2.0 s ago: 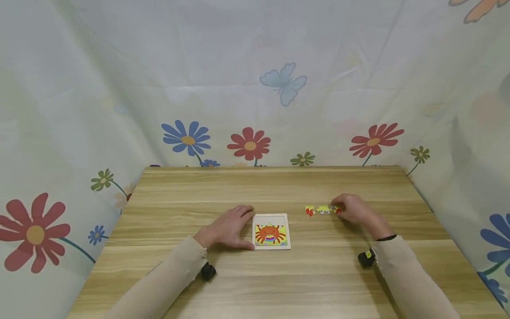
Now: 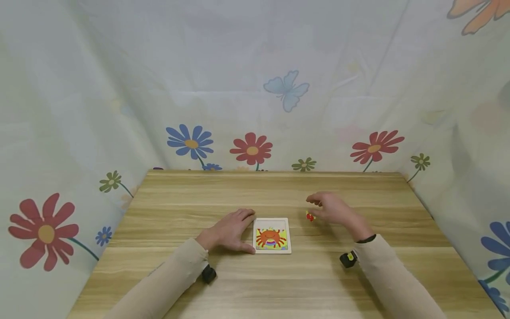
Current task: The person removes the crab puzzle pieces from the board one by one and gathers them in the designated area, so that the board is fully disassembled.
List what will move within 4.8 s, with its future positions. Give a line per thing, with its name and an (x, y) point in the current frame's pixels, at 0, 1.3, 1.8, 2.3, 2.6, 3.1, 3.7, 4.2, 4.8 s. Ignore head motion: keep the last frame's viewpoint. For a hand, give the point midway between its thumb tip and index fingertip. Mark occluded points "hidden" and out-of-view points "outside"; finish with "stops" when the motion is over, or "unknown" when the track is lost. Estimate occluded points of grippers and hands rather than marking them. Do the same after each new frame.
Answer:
right hand: (302, 205) (270, 215) (262, 223) (259, 228) (256, 231) stops

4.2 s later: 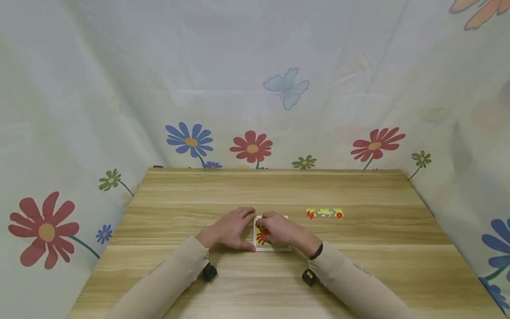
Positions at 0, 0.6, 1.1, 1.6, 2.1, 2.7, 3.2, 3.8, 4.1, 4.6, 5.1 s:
yellow edge puzzle piece with red crab legs: (261, 231) (262, 231) (263, 228) (263, 228) (262, 228) (263, 227) (266, 224) (278, 219) (283, 219) (293, 219) (302, 222)
right hand: (255, 231) (255, 229) (256, 228) (255, 228) (255, 229) (255, 227) (257, 224) (267, 218) (273, 219) (281, 219) (290, 221)

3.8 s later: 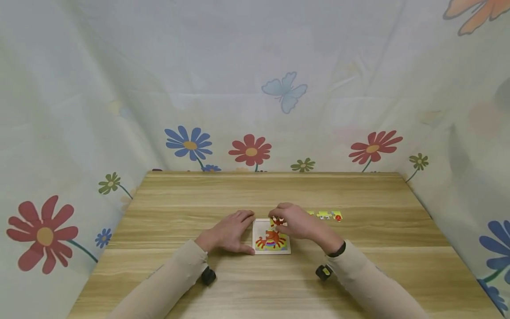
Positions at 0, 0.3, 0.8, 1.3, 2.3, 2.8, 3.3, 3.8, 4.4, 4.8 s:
yellow edge puzzle piece with red crab legs: (277, 222) (281, 222) (292, 222) (301, 225) (314, 231) (313, 232) (313, 232) (313, 232) hidden hidden
right hand: (266, 221) (272, 222) (280, 222) (289, 224) (304, 231) (304, 232) (304, 232) (305, 232) (295, 226) (286, 224)

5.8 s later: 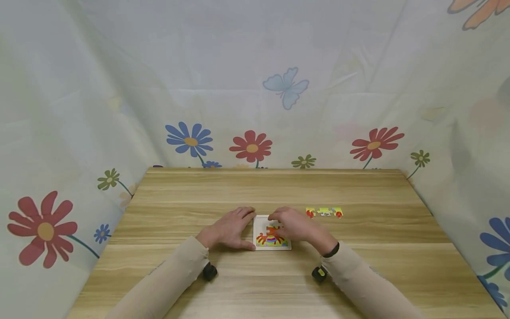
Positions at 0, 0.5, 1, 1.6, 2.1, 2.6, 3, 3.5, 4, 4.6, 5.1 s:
orange crab body puzzle piece: (272, 230) (272, 230) (272, 230) (272, 231) (273, 230) (273, 228) (273, 227) (275, 225) (279, 223) (287, 221) (299, 219)
right hand: (265, 225) (264, 228) (264, 231) (263, 230) (264, 229) (263, 229) (264, 229) (265, 229) (270, 225) (278, 222) (288, 221)

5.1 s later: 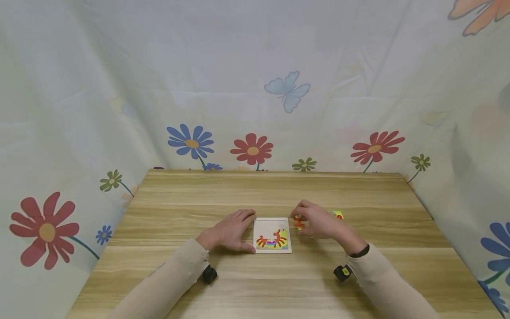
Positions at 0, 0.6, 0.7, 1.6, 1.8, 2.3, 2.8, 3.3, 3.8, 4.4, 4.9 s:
orange crab body puzzle piece: (299, 222) (312, 225) (315, 226) (328, 230) stops
right hand: (289, 224) (301, 226) (304, 227) (317, 230) (319, 230) (319, 231) (319, 232) (319, 231) (315, 229) (303, 226) (291, 225)

